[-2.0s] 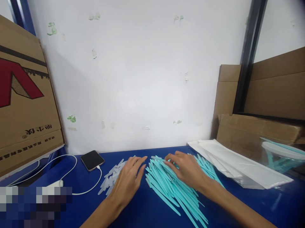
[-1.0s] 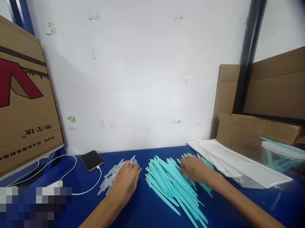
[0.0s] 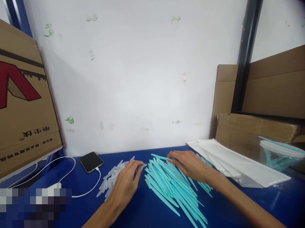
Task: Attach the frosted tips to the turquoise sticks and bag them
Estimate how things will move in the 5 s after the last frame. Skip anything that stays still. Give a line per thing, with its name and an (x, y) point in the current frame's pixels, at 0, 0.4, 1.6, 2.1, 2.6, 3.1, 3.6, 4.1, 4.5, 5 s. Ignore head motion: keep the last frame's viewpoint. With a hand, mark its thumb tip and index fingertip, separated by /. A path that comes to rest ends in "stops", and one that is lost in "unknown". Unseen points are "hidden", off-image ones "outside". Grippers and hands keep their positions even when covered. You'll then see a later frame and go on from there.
turquoise stick: hidden hidden (187, 175) (187, 175) (189, 177) (174, 159) (165, 164) (163, 161) (163, 162) (164, 170)
frosted tip: hidden hidden hidden hidden hidden (139, 163) (143, 164) (143, 163) (144, 163) (145, 170)
left hand: (142, 168)/(146, 167) (143, 168)/(147, 167) (139, 177)/(139, 164) (139, 180)/(144, 168) (137, 178)/(147, 175) (143, 164)/(145, 161) (144, 163)/(142, 161) (142, 160)/(140, 161) (142, 161)/(140, 162) (149, 168)/(146, 170)
right hand: (172, 159)/(170, 161) (169, 163)/(165, 164) (191, 162)/(195, 165) (181, 159)/(186, 161) (179, 166)/(181, 168) (171, 159)/(169, 158) (167, 164)/(164, 167) (167, 163)/(164, 166) (166, 164)/(158, 160) (163, 172)/(154, 167)

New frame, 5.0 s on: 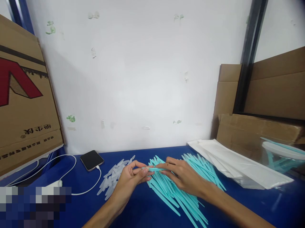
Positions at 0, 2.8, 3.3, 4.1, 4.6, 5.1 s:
left hand: (149, 167)/(146, 169) (138, 170)/(142, 169) (139, 171)/(142, 170) (139, 177)/(143, 179) (141, 170)/(145, 167) (143, 161)/(139, 163)

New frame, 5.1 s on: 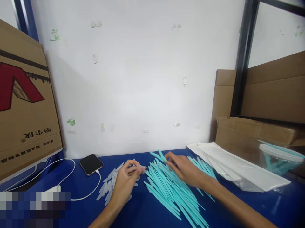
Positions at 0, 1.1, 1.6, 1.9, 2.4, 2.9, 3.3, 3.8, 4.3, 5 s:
frosted tip: (142, 168) (141, 165) (140, 166) (140, 165) (142, 173) (143, 169) (175, 154) hidden hidden hidden
turquoise stick: (164, 160) (161, 164) (160, 166) (160, 165) (161, 171) (161, 170) (189, 156) hidden hidden hidden
left hand: (143, 165)/(140, 167) (141, 163)/(137, 167) (139, 165)/(137, 167) (138, 164)/(137, 166) (145, 166)/(141, 170) (148, 166)/(142, 170) (143, 168)/(141, 165) (142, 177)/(147, 173) (137, 178)/(141, 184) (146, 166)/(143, 168)
right hand: (167, 162)/(166, 164) (166, 167)/(160, 163) (171, 170)/(158, 165) (174, 168)/(158, 165) (172, 172)/(157, 169) (164, 171)/(154, 166) (187, 156)/(185, 156) (197, 168)/(190, 163) (207, 173)/(196, 163) (165, 170)/(161, 167)

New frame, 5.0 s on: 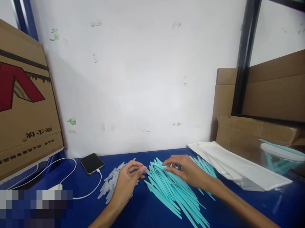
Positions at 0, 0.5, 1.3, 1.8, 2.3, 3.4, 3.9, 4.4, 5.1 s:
turquoise stick: (172, 168) (163, 174) (165, 176) (194, 168) hidden hidden hidden hidden hidden
left hand: (146, 166)/(143, 168) (147, 167)/(142, 169) (151, 173)/(150, 173) (139, 179)/(141, 179) (137, 179)/(141, 185) (141, 180)/(145, 183) (139, 181)/(145, 183) (139, 182)/(145, 183) (145, 169)/(147, 166)
right hand: (165, 170)/(161, 167) (162, 173)/(157, 171) (161, 176)/(156, 173) (191, 162)/(187, 165) (180, 170)/(181, 174) (179, 171)/(185, 176) (180, 169)/(183, 172) (179, 171)/(182, 173) (175, 160)/(174, 162)

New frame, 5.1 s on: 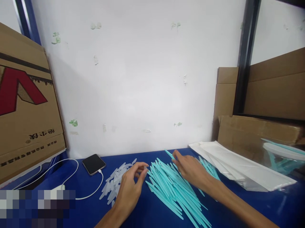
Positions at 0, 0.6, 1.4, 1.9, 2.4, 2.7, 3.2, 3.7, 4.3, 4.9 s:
turquoise stick: (177, 160) (166, 171) (168, 163) hidden hidden hidden hidden hidden hidden hidden
frosted tip: (144, 168) (145, 169) (155, 159) hidden hidden hidden hidden hidden hidden hidden
turquoise stick: hidden hidden hidden hidden hidden hidden (172, 163) (167, 175) (174, 163) hidden
frosted tip: hidden hidden hidden hidden hidden hidden (144, 167) (148, 169) (162, 156) hidden
left hand: (146, 169)/(148, 167) (144, 165)/(141, 166) (146, 169)/(149, 167) (147, 182)/(148, 170) unknown
right hand: (176, 160)/(175, 162) (165, 171)/(161, 171) (170, 162)/(166, 161) (197, 162)/(194, 164) (182, 171)/(184, 171) (185, 170)/(185, 173) (171, 162)/(171, 162) (166, 174)/(162, 175) (174, 162)/(172, 163) (182, 174)/(184, 176)

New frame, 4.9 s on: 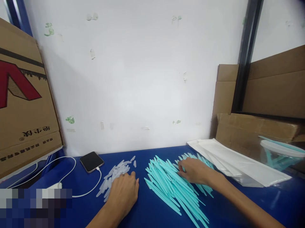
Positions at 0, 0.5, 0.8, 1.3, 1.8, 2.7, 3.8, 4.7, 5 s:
turquoise stick: hidden (180, 170) (177, 161) (160, 161) (159, 164) (161, 166) hidden hidden hidden
left hand: (136, 178)/(133, 180) (136, 174)/(136, 179) (137, 167)/(137, 174) (143, 162)/(140, 172) (139, 159)/(137, 159) (145, 163)/(143, 172) (143, 161)/(141, 167) (137, 185)/(130, 191) (137, 187)/(132, 195)
right hand: (180, 171)/(183, 173) (183, 171)/(186, 175) (178, 162)/(179, 162) (171, 164)/(162, 162) (170, 165)/(160, 163) (172, 166)/(159, 163) unknown

